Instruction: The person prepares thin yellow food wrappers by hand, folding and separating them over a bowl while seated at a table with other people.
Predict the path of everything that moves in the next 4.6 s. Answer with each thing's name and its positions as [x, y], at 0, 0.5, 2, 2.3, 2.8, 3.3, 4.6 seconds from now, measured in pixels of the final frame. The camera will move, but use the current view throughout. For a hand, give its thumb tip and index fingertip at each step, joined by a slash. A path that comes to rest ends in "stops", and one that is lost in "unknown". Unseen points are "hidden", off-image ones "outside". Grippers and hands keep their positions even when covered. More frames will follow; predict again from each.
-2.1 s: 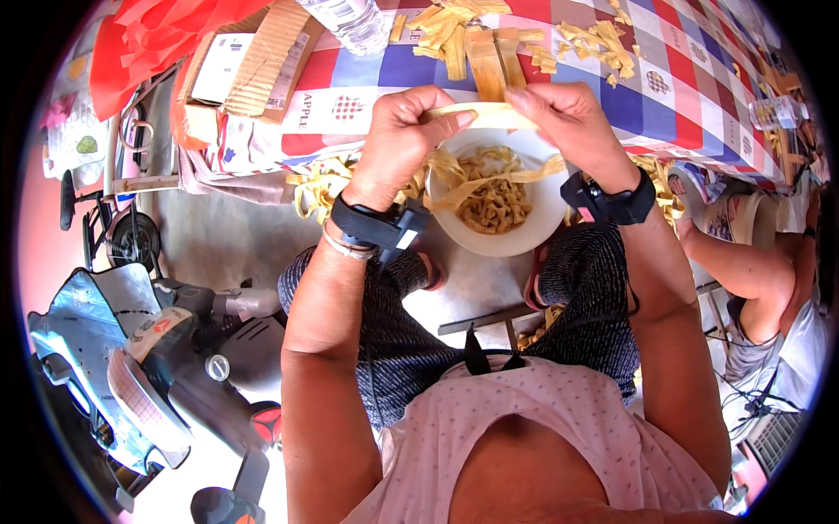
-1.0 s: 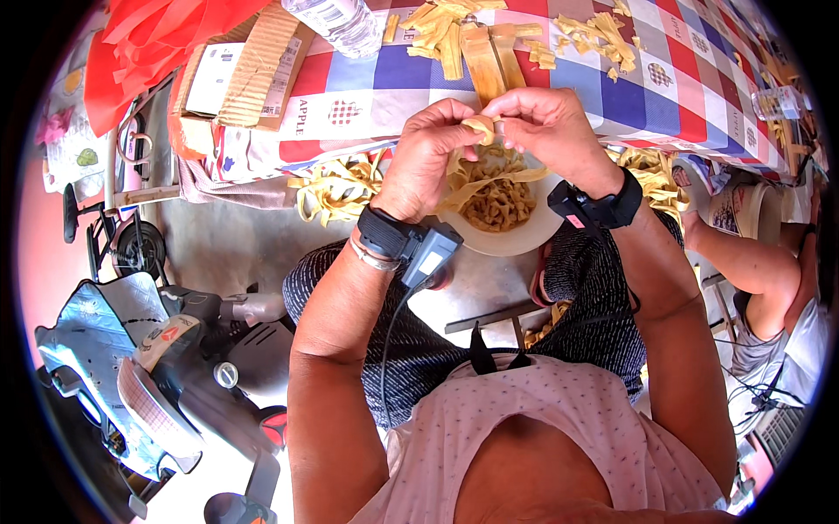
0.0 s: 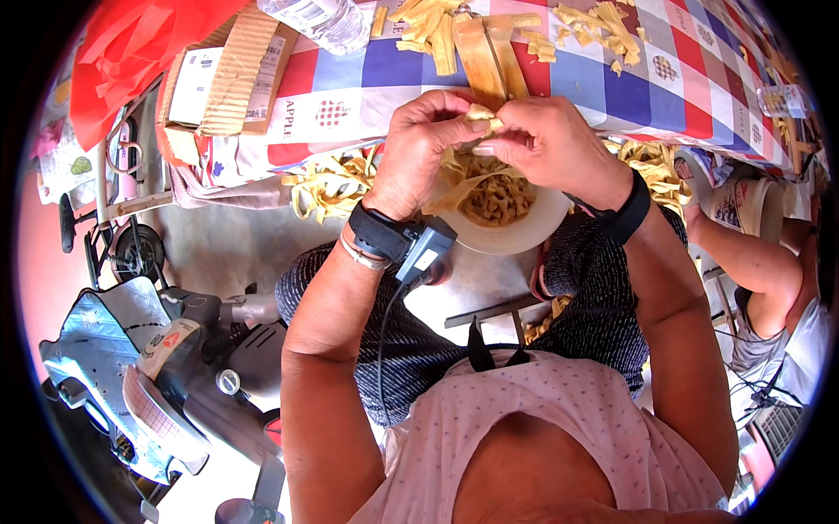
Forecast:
long yellow tofu skin strip: [482, 118] [495, 121] [484, 62] [478, 101] [469, 118] [455, 107] [476, 123]
left hand: [475, 123]/[479, 111] [449, 119]/[457, 135] [449, 77]/[439, 94] [457, 111]/[455, 124] [461, 123]/[463, 118] [461, 118]/[445, 114] [474, 133]/[471, 117]
right hand: [494, 137]/[515, 134] [534, 92]/[539, 125] [518, 59]/[520, 56] [508, 86]/[524, 77] [508, 106]/[492, 117] [484, 137]/[455, 100] [502, 118]/[490, 106]

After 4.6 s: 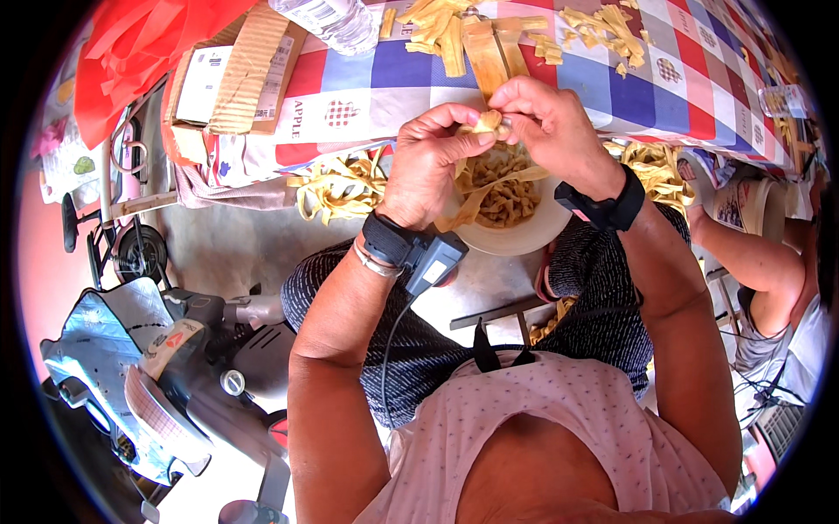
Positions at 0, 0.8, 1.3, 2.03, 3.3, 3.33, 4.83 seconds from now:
long yellow tofu skin strip: [486, 123] [508, 131] [502, 142] [489, 78] [497, 112] [500, 108] [482, 119]
left hand: [485, 134]/[481, 117] [460, 129]/[468, 142] [468, 140]/[474, 141] [447, 85]/[449, 101] [478, 118]/[483, 119] [483, 119]/[489, 118] [479, 131]/[471, 116]
right hand: [511, 119]/[500, 107] [540, 109]/[555, 144] [505, 150]/[504, 124] [535, 67]/[536, 63] [526, 119]/[499, 124] [525, 116]/[494, 116] [503, 130]/[488, 109]

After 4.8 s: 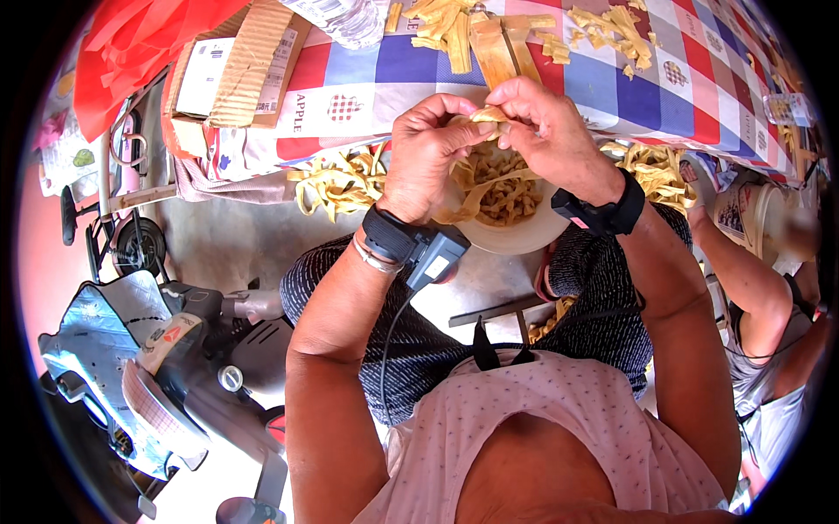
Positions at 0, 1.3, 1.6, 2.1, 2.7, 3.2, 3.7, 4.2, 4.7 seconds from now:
long yellow tofu skin strip: [488, 117] [522, 140] [517, 152] [509, 146] [510, 71] [500, 109] [518, 127] [503, 149] [494, 126]
left hand: [484, 129]/[477, 114] [474, 135]/[479, 154] [477, 144]/[477, 158] [484, 147]/[485, 155] [475, 84]/[471, 97] [461, 113]/[462, 125] [489, 135]/[482, 147] [487, 166]/[486, 161] [503, 145]/[484, 137]
right hand: [508, 128]/[494, 107] [561, 115]/[568, 153] [526, 160]/[530, 129] [534, 143]/[536, 136] [548, 62]/[549, 59] [560, 119]/[567, 112] [554, 91]/[559, 91] [530, 123]/[524, 117] [515, 146]/[489, 111]

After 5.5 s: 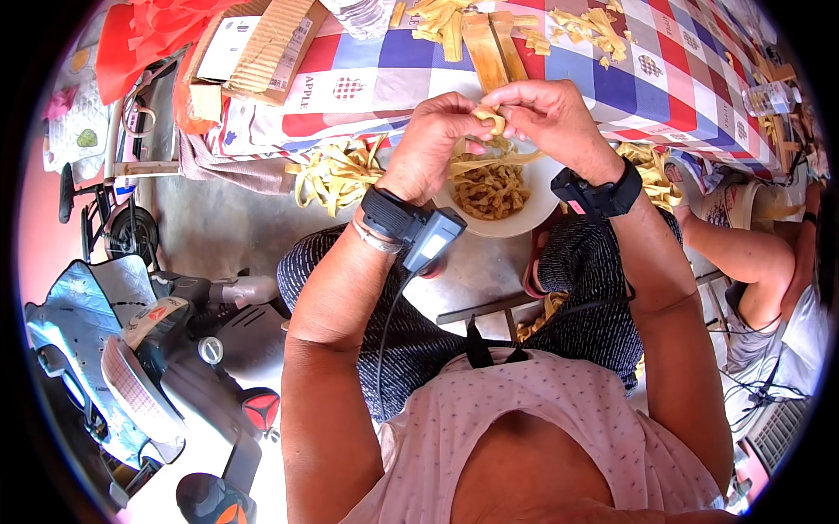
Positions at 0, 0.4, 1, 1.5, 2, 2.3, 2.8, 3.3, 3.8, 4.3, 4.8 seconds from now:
long yellow tofu skin strip: [490, 119] [488, 108] [493, 113] [507, 103] [502, 107] [494, 93] [491, 51] [483, 83] [470, 137] [478, 111] [450, 108]
left hand: [488, 120]/[484, 113] [483, 119]/[479, 104] [481, 118]/[486, 108] [467, 101]/[469, 115] [477, 98]/[474, 114] [468, 88]/[467, 100] [463, 51]/[459, 65] [449, 85]/[449, 95] [461, 110]/[451, 118] [453, 104]/[441, 120] [431, 121]/[437, 111]
right hand: [508, 115]/[487, 100] [504, 113]/[494, 88] [502, 127]/[518, 127] [536, 83]/[556, 114] [513, 112]/[513, 96] [520, 94]/[520, 83] [524, 47]/[525, 45] [518, 82]/[518, 79] [543, 72]/[549, 63] unknown

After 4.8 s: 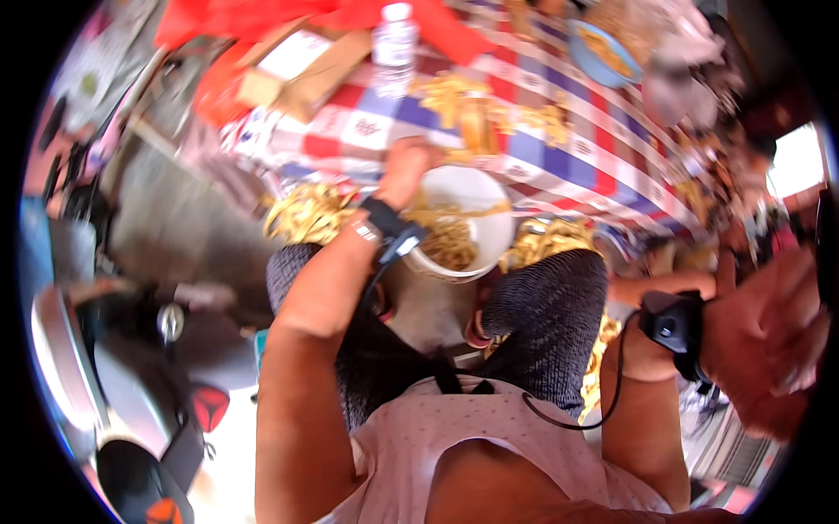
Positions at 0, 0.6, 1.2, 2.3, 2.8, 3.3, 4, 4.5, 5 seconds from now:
long yellow tofu skin strip: [448, 157] [465, 157] [464, 174] [457, 168] [464, 170] [462, 178] [461, 177] [467, 175] [510, 190]
left hand: [433, 164]/[438, 159] [448, 153]/[445, 162] [455, 168]/[449, 175] [445, 170]/[442, 175] [454, 169]/[448, 177] [449, 173]/[448, 181] [447, 175]/[439, 186] [451, 172]/[445, 184] [503, 188]/[500, 199]
right hand: [753, 256]/[757, 226] [734, 234]/[734, 215] [695, 237]/[697, 224] [697, 247]/[697, 235] [677, 246]/[677, 235] [676, 272]/[678, 261] [677, 238]/[677, 230] [684, 233]/[681, 224] [519, 170]/[513, 171]

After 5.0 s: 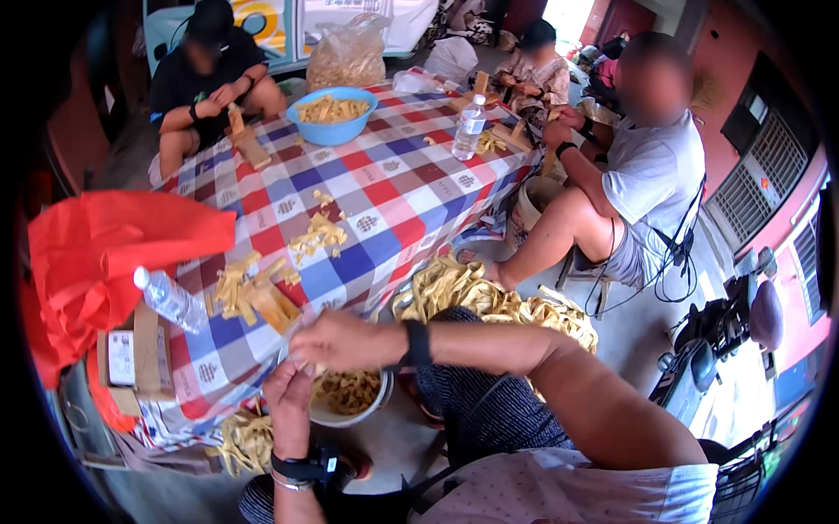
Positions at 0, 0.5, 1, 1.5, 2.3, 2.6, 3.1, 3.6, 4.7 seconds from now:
long yellow tofu skin strip: [309, 369] [277, 355] [280, 339] [265, 358] [280, 357] [282, 358] [281, 358] [281, 358] [276, 332]
left hand: [306, 369]/[311, 378] [265, 370]/[264, 372] [282, 350]/[280, 349] [260, 355]/[260, 350] [283, 361]/[274, 357] [288, 365]/[281, 355] [281, 362]/[276, 355] [272, 361]/[281, 360] [263, 339]/[266, 349]
right hand: [297, 356]/[297, 355] [276, 339]/[289, 342] [291, 342]/[273, 341] [281, 366]/[264, 350] [290, 357]/[273, 342] [294, 354]/[284, 347] [296, 364]/[298, 357] [284, 356]/[297, 357] [286, 326]/[283, 317]

